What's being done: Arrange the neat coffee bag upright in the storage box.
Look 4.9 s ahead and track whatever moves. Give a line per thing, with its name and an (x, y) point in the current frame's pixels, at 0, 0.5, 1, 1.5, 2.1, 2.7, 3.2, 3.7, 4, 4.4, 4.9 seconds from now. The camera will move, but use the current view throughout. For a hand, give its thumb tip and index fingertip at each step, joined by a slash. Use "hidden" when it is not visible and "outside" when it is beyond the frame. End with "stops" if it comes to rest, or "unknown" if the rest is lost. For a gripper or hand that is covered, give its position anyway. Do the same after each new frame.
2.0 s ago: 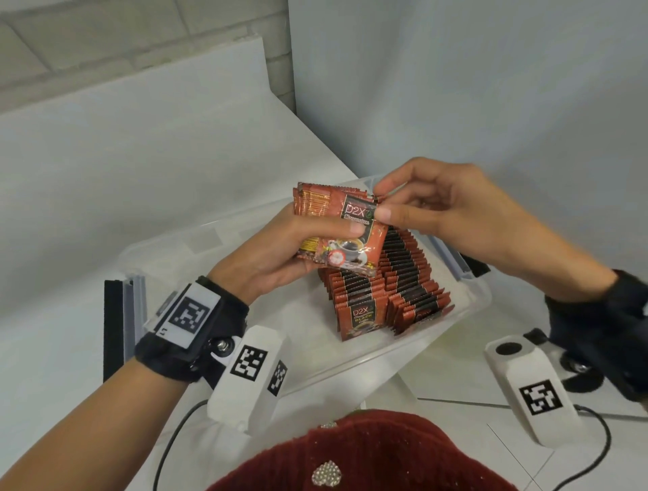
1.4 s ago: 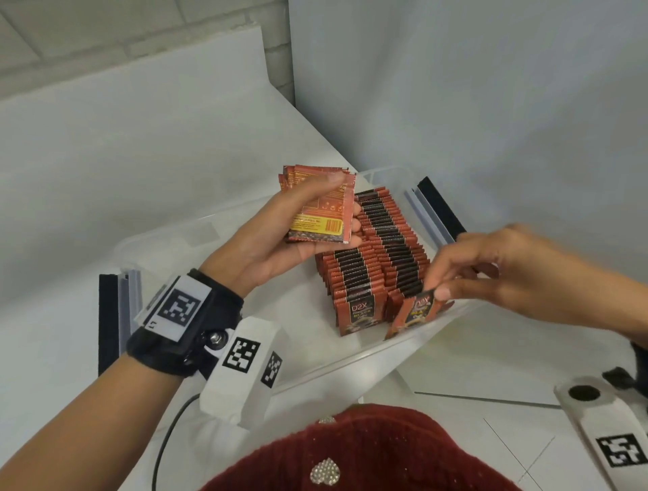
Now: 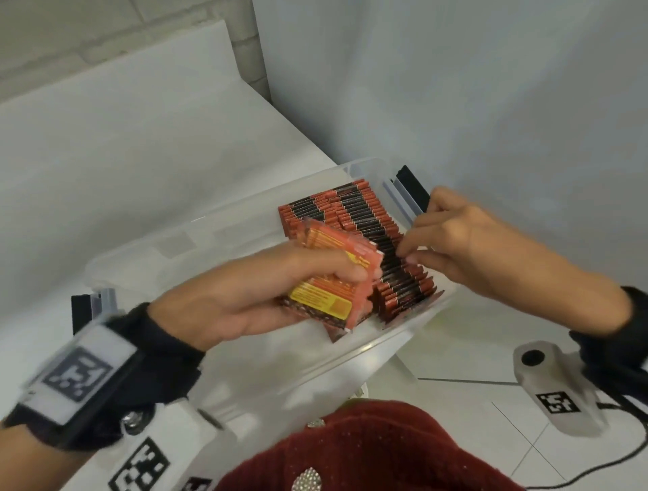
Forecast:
stack of red coffee sachets: (334, 273) (259, 244) (281, 245) (336, 273) (307, 265) (264, 294) (278, 281) (273, 258) (269, 258) (254, 229) (276, 217)
left hand: (363, 283)/(382, 280) (292, 241)/(307, 236) (309, 239)/(325, 240) (370, 279)/(377, 272) (352, 276)/(355, 265) (296, 279)/(302, 279) (304, 264)/(317, 265) (298, 237)/(311, 232) (294, 238)/(302, 234) (285, 218)/(299, 209) (267, 164)/(326, 192)
right hand: (406, 266)/(406, 264) (398, 271)/(410, 270) (384, 275)/(396, 273) (393, 281)/(396, 275) (406, 260)/(399, 254) (391, 284)/(367, 292) (308, 352)/(333, 342) (308, 359)/(337, 338) (313, 356)/(354, 351) (336, 258)/(341, 259) (307, 231)/(313, 185)

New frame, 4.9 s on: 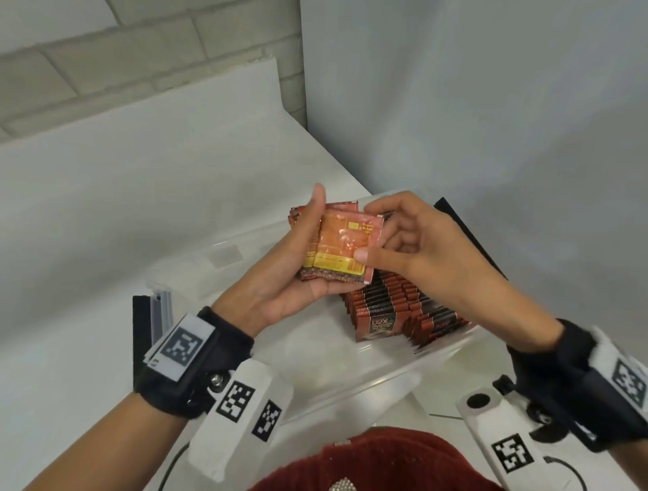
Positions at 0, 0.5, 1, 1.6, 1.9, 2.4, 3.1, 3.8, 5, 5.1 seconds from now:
stack of red coffee sachets: (326, 239) (313, 235) (309, 232) (313, 234) (320, 239) (325, 242) (329, 260) (301, 219) (305, 227) (308, 230)
red coffee sachet: (342, 245) (357, 246) (364, 228) (387, 327) (386, 336) (387, 337) (387, 335) (387, 335) hidden hidden
red coffee sachet: hidden hidden hidden hidden hidden (337, 245) (354, 243) (354, 235) (388, 340) (388, 340)
left hand: (325, 192)/(373, 220) (356, 227)/(365, 216) (358, 236)/(368, 211) (329, 214)/(346, 209) (335, 223)/(356, 215) (349, 234)/(358, 218) (334, 200)/(370, 232) (334, 213)/(348, 207) (320, 208)/(332, 202) (327, 212)/(332, 202)
right hand: (353, 254)/(361, 213) (382, 244)/(355, 221) (373, 250)/(383, 252) (390, 321)/(389, 315) (386, 327)/(383, 324) (385, 325)/(382, 318) (375, 234)/(366, 223) (357, 266)/(349, 256) (395, 331)/(404, 328) (396, 331)/(403, 327)

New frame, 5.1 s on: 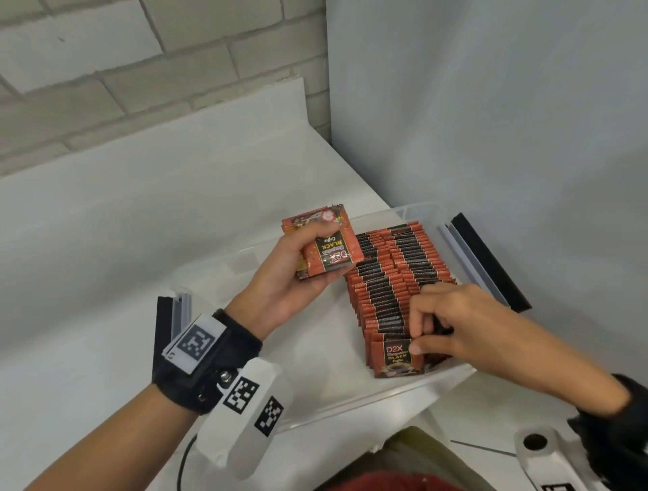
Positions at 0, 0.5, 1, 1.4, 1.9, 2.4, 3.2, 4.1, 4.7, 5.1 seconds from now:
stack of red coffee sachets: (320, 241) (317, 243) (331, 251) (333, 251) (326, 244) (328, 247) (338, 257) (335, 246) stops
red coffee sachet: (328, 241) (341, 243) (383, 247) (380, 255) (386, 238) (399, 356) (403, 369) stops
red coffee sachet: hidden hidden hidden hidden hidden hidden (347, 262) (373, 272) (390, 257) (387, 254)
left hand: (339, 224)/(345, 215) (355, 234)/(365, 220) (368, 245)/(375, 231) (374, 255)/(379, 230) (358, 228)/(370, 222) (347, 233)/(355, 222) (373, 253)/(380, 235) (373, 247)/(385, 235) (382, 260)/(392, 232) (378, 262)/(388, 232)
right hand: (405, 347)/(412, 343) (400, 340)/(408, 329) (395, 227)/(391, 221) (384, 217)/(372, 213) (412, 246)/(406, 238) (405, 342)/(409, 337) (398, 328)/(408, 324) (406, 246)/(389, 238) (401, 237)/(400, 246) (405, 261)/(408, 256)

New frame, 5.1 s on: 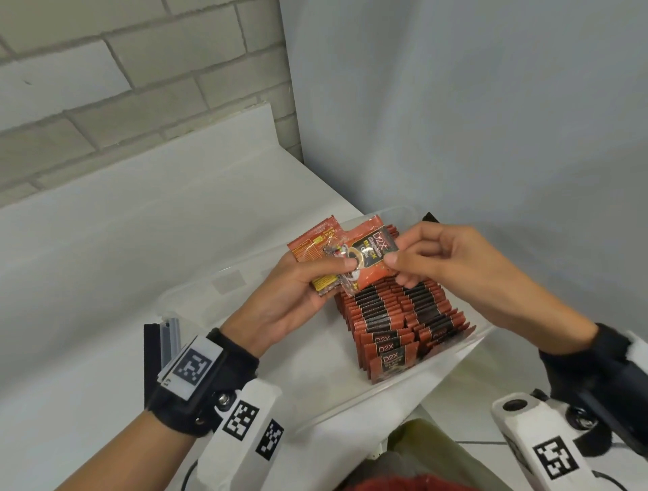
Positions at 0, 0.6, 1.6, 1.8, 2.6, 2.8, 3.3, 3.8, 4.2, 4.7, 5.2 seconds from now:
stack of red coffee sachets: (319, 254) (325, 260) (329, 265) (333, 267) (356, 253) (364, 255) (398, 366) stops
red coffee sachet: (366, 254) (392, 355) (391, 358) (391, 358) (391, 358) (391, 358) hidden hidden hidden hidden hidden
left hand: (359, 263)/(364, 235) (341, 241)/(350, 237) (348, 257)/(355, 251) (348, 245)/(363, 246) (349, 247)/(358, 236) (354, 243)/(363, 240) (349, 289)/(392, 353) (354, 290)/(392, 355) (353, 288)/(385, 342) (337, 274)/(359, 320) (328, 261)/(354, 300)
right hand: (383, 259)/(385, 255) (398, 343)/(404, 342) (350, 278)/(362, 267) (351, 279)/(354, 267) (389, 242)/(378, 244) (388, 268)/(387, 256) (407, 358)/(399, 360) (417, 358)/(412, 359) (411, 350)/(396, 350) (470, 330)/(445, 344) (442, 333)/(449, 332)

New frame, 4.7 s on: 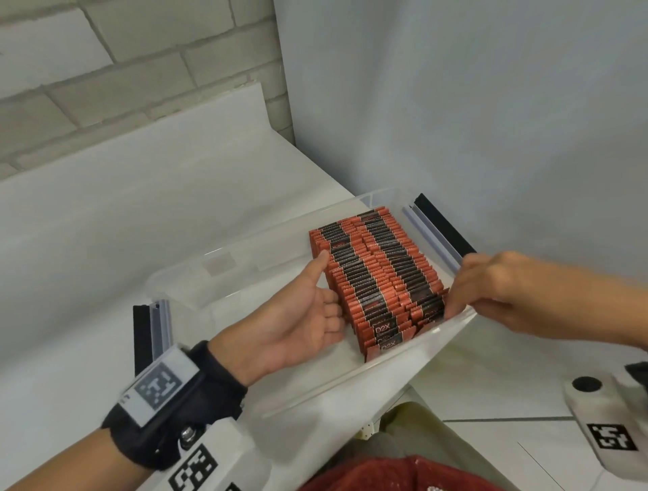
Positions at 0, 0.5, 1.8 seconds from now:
left hand: (329, 254)/(351, 301) (320, 242)/(347, 281) (304, 215)/(324, 250)
right hand: (460, 308)/(435, 322) (432, 312)/(440, 310) (345, 255)/(358, 222)

